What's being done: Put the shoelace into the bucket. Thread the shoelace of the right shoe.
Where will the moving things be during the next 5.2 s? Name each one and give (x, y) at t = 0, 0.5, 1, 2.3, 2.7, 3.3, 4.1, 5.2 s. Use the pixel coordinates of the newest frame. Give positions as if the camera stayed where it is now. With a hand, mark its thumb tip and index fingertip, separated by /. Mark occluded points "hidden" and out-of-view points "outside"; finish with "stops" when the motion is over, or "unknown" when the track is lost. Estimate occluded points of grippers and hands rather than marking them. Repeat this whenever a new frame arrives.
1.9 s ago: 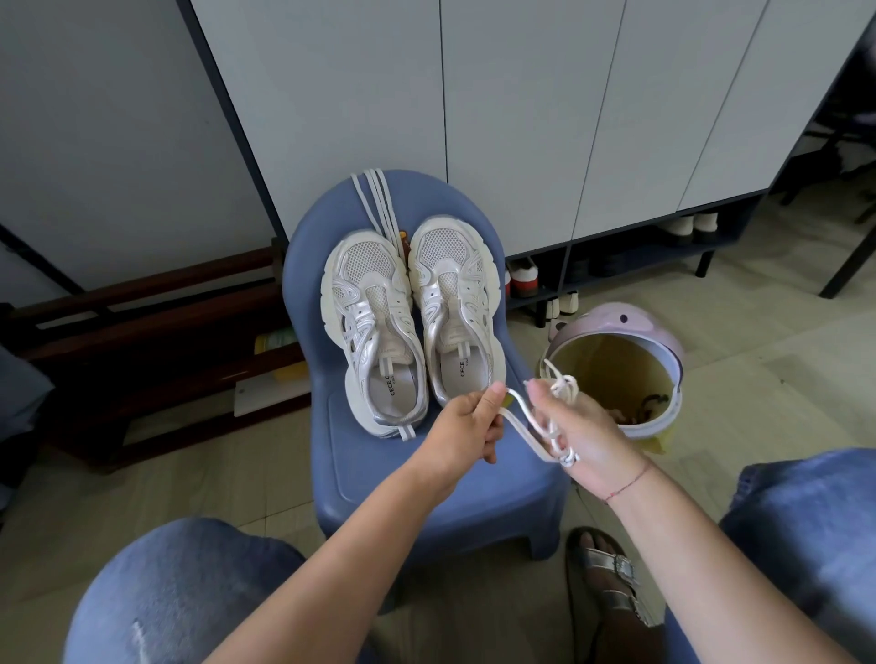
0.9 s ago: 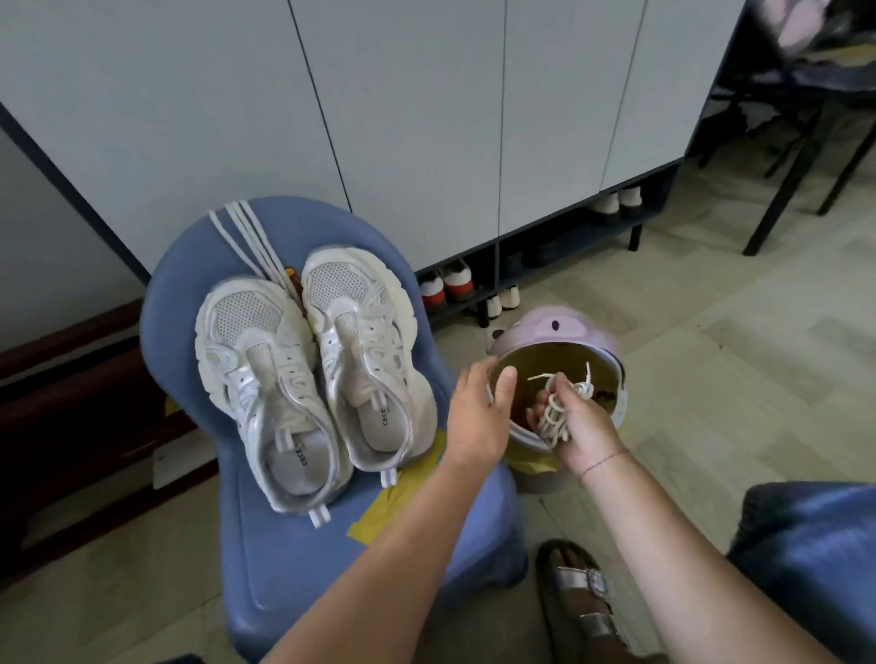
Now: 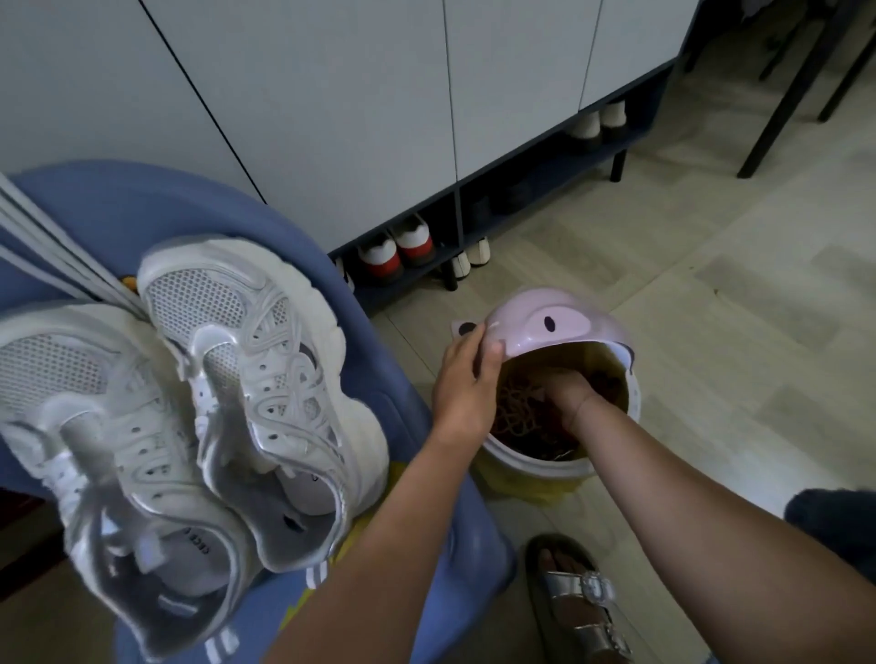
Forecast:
long white shoelace: (52, 240) (52, 240) (52, 240) outside outside outside hidden (166, 524)
left hand: (497, 333)/(483, 314) (398, 346)/(394, 299) outside outside outside outside unknown
right hand: (527, 367)/(527, 361) (556, 390)/(539, 406) outside unknown

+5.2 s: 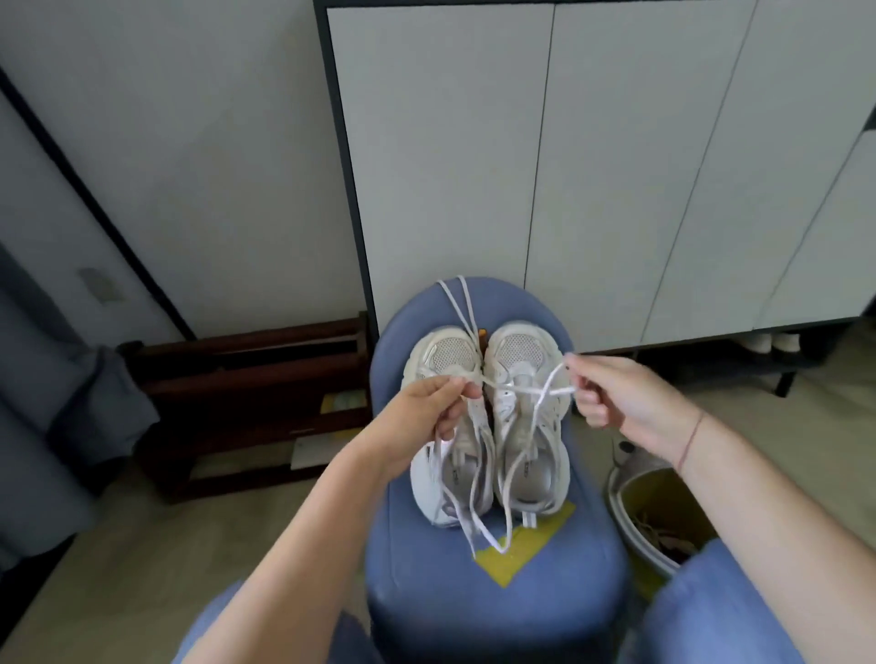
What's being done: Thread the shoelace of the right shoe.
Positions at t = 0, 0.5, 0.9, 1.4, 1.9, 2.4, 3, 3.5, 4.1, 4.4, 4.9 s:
long white shoelace: (513, 431) (492, 473) (517, 435) (519, 469) (530, 469) (546, 478) (549, 487) (549, 485) (552, 483) (553, 480) (541, 480)
left hand: (459, 379)/(479, 399) (488, 412)/(491, 440) (443, 387)/(450, 418) (493, 410)/(500, 430) (492, 409)/(493, 416) (523, 371)/(532, 387) (524, 378)/(535, 385) (519, 383)/(537, 392) (540, 390)/(546, 387) (536, 389)/(545, 390) (507, 431)/(522, 435)
right hand: (562, 358)/(577, 384) (489, 419)/(482, 424) (573, 395)/(563, 405) (509, 412)/(506, 413) (511, 413)/(503, 399) (548, 358)/(547, 358) (544, 371)/(545, 374) (543, 374)/(546, 377) (543, 382)/(542, 376) (545, 383)/(544, 375) (541, 379)/(548, 371)

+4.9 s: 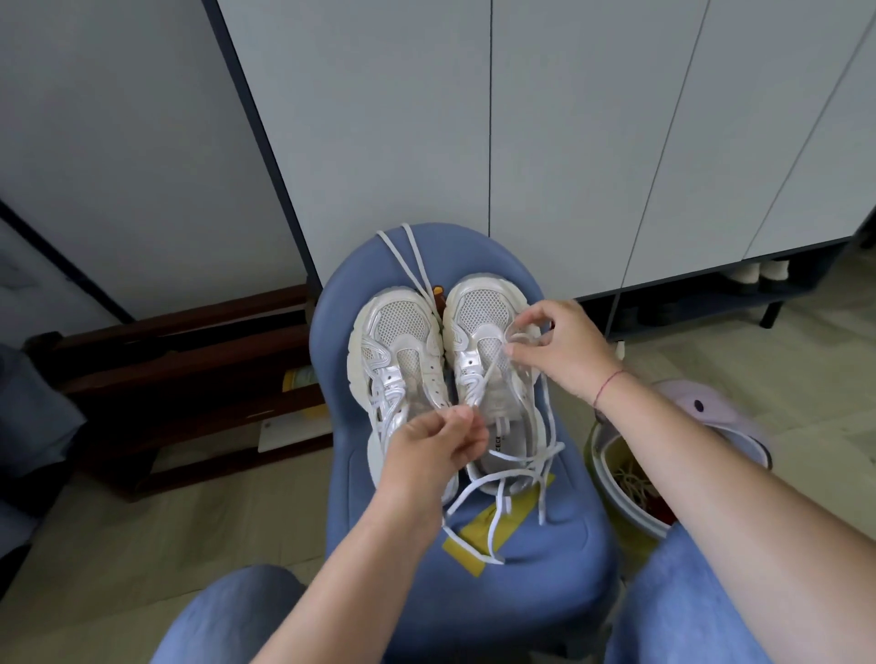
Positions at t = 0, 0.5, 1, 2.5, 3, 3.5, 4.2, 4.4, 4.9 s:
long white shoelace: (509, 463) (502, 466) (514, 475) (532, 473) (523, 487) (533, 479) (524, 487) (510, 502) (520, 505)
left hand: (465, 410)/(483, 415) (466, 361)/(473, 372) (522, 551)/(520, 573) (569, 553)/(591, 581) (555, 608)/(532, 620) (522, 430)/(527, 460) (542, 579)/(533, 594) (499, 459)/(504, 466) (521, 446)/(523, 464)
right hand: (506, 341)/(514, 331) (493, 384)/(514, 376) (508, 385)/(512, 376) stops

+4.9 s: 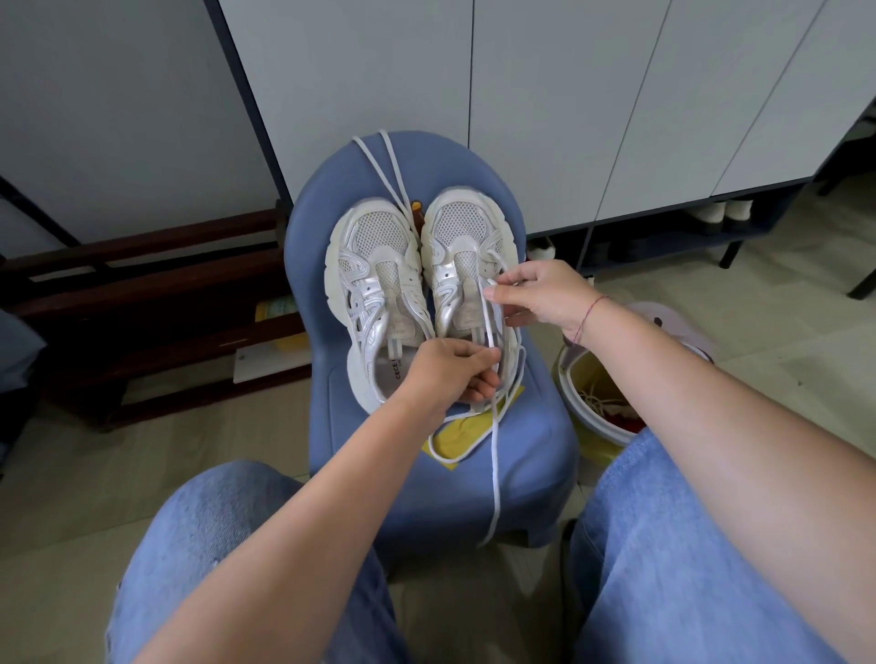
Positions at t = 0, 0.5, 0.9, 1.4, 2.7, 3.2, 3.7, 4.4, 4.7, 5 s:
long white shoelace: (493, 404) (494, 406) (486, 395) (499, 362) (475, 374) (471, 371) (475, 363) (476, 324) (473, 316) (464, 302)
left hand: (496, 352)/(497, 366) (497, 374)/(497, 388) (477, 327)/(474, 347) (524, 325)/(536, 331) (464, 300)/(485, 324) (454, 295)/(472, 322) (441, 287)/(461, 315) (399, 227)/(413, 235) (415, 229)/(420, 236) (422, 237)/(420, 236)
right hand: (481, 293)/(489, 287) (479, 294)/(487, 292) (497, 283)/(503, 293) (519, 251)/(498, 260) (466, 289)/(467, 304) (456, 295)/(448, 300) (460, 292)/(451, 293) (497, 205)/(500, 205) (457, 255)/(457, 280) (435, 252)/(451, 281)

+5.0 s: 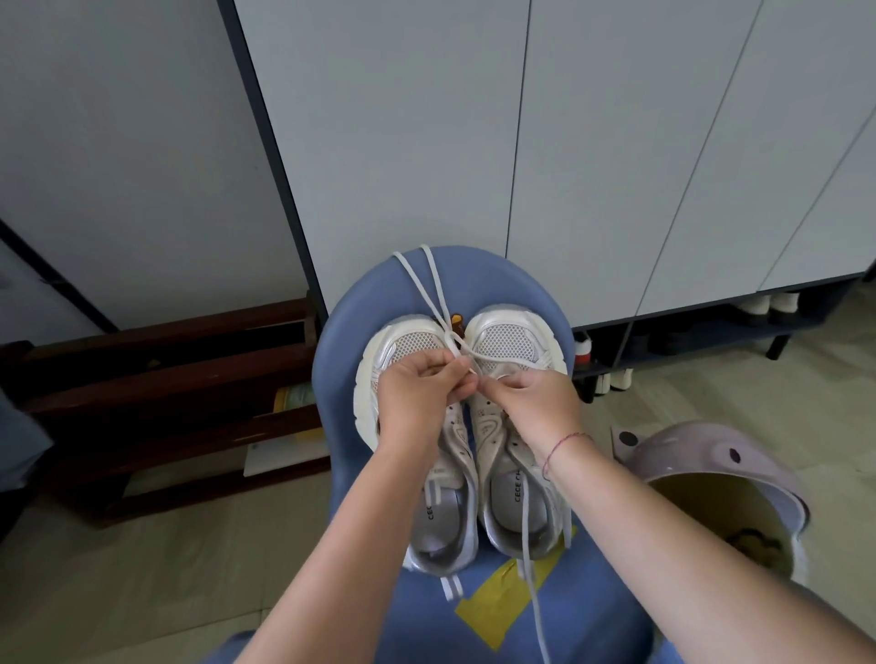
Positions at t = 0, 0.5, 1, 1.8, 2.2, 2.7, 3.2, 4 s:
long white shoelace: (513, 438) (521, 450) (520, 458) (523, 466) (520, 471) (518, 471) (520, 473) (516, 478)
left hand: (466, 359)/(464, 360) (472, 369)/(469, 367) (474, 372)/(482, 376) (466, 403)/(481, 379) stops
right hand: (479, 374)/(495, 405) (490, 383)/(491, 391) (512, 382)/(496, 381) (509, 390)/(492, 385) (488, 391)/(488, 403) (510, 477)/(522, 484) (487, 400)/(486, 423) (492, 399)/(491, 424)

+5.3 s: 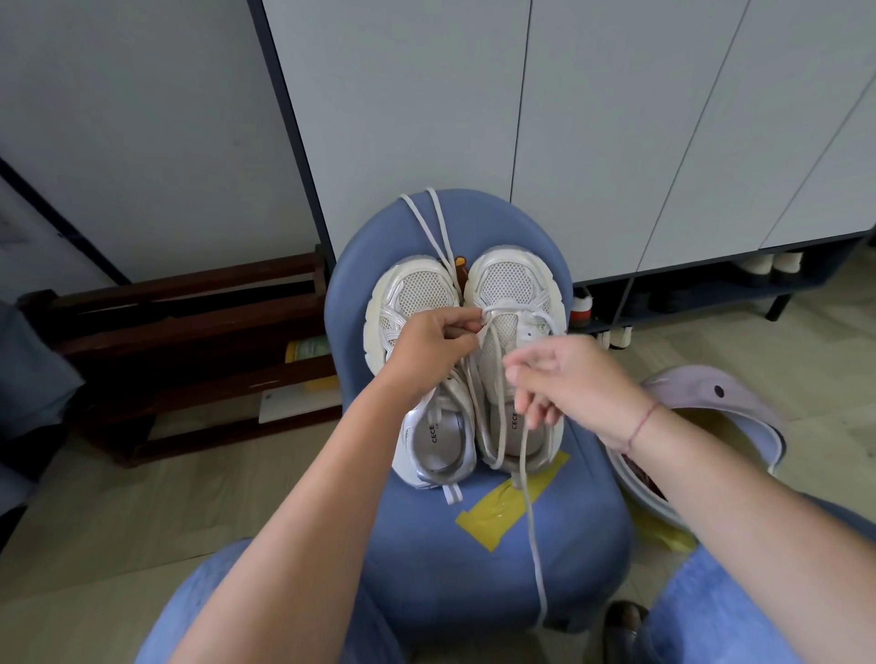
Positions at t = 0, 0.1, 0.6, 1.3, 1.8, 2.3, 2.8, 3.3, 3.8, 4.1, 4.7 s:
long white shoelace: (512, 418) (512, 418) (509, 427) (511, 444) (512, 442) (510, 447) (511, 455) (508, 468) (504, 475) (504, 455) (499, 452)
right hand: (510, 373)/(501, 372) (507, 352)/(499, 342) (485, 406)/(497, 411) (526, 499)/(534, 507) (485, 349)/(483, 364) (483, 400)/(495, 411) (486, 399)/(491, 410) (485, 423)/(490, 431) (480, 442)/(487, 457) (508, 415)/(509, 405) (485, 412)/(508, 407)

